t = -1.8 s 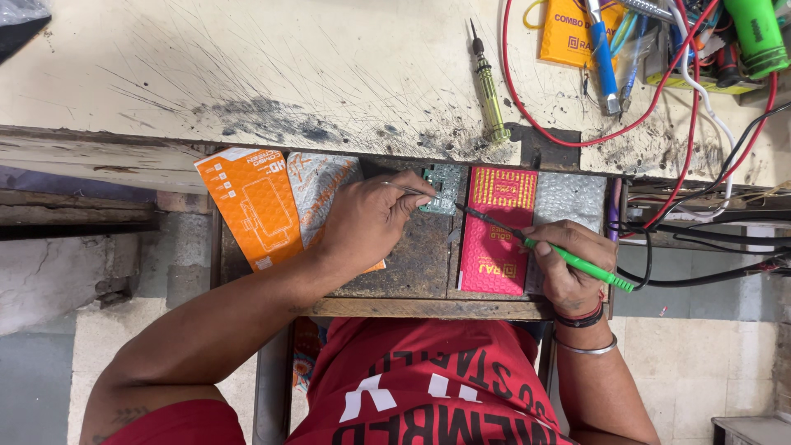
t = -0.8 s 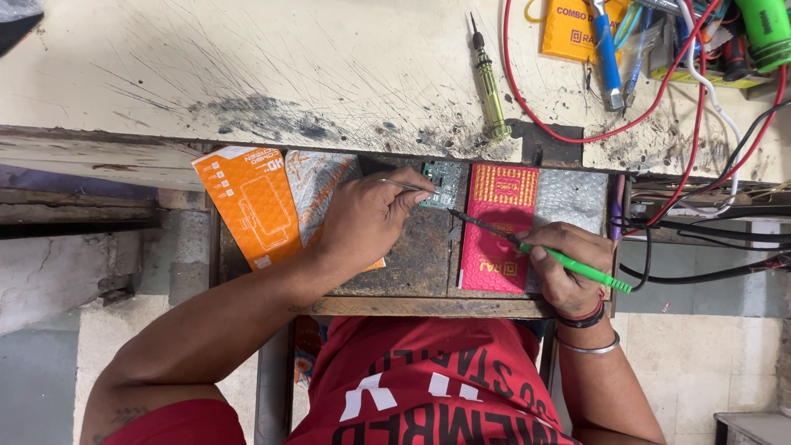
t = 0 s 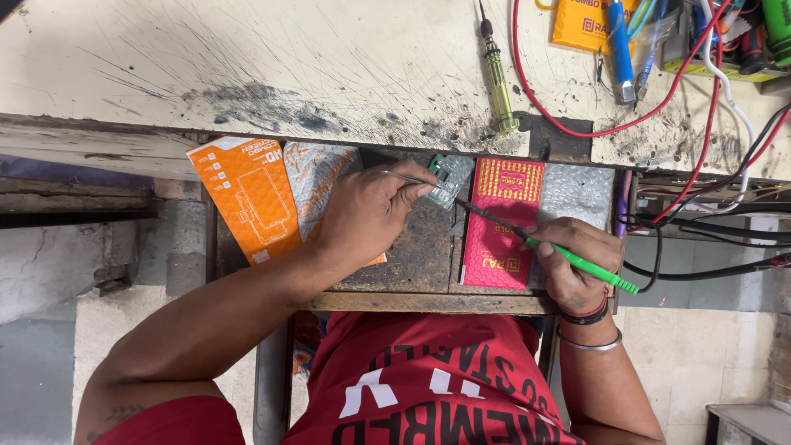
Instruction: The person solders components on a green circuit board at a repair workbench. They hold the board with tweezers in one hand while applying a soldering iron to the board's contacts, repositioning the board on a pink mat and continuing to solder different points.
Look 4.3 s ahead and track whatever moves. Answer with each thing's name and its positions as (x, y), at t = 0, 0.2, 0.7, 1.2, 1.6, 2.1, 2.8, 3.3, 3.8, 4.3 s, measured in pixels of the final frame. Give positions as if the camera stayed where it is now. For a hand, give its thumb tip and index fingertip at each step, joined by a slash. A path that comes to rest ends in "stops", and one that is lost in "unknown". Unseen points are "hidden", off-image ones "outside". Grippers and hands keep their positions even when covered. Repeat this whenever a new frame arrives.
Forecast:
right hand: (545, 240)/(537, 231) (545, 239)/(537, 234) (543, 240)/(536, 236) (543, 240)/(535, 234) (543, 240)/(535, 233) (539, 239)/(531, 234) (542, 243)/(533, 236) (541, 243)/(532, 235) (538, 246)/(527, 238) (534, 247)/(525, 242)

